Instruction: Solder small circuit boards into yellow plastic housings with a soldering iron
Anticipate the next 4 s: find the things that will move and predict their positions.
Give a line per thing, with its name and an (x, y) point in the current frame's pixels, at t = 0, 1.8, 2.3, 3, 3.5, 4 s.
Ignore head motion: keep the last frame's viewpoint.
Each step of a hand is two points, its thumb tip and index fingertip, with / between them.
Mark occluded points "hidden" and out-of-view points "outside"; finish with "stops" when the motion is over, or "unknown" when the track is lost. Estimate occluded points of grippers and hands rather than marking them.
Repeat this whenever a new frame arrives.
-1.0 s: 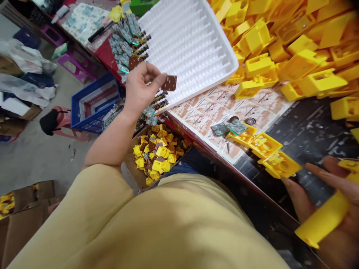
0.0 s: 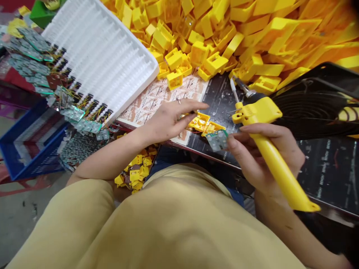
yellow soldering iron: (259, 116) hidden (262, 156) (266, 153) (255, 152) hidden
left hand: (193, 120)/(209, 114) (205, 123)/(205, 124) (208, 123)/(202, 126) (218, 120)/(202, 126) (220, 119)/(203, 127) (217, 119)/(202, 125)

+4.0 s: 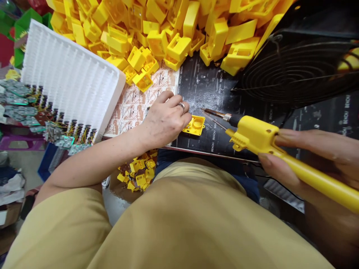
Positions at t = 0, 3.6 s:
left hand: (189, 113)/(179, 122) (151, 100)/(156, 91)

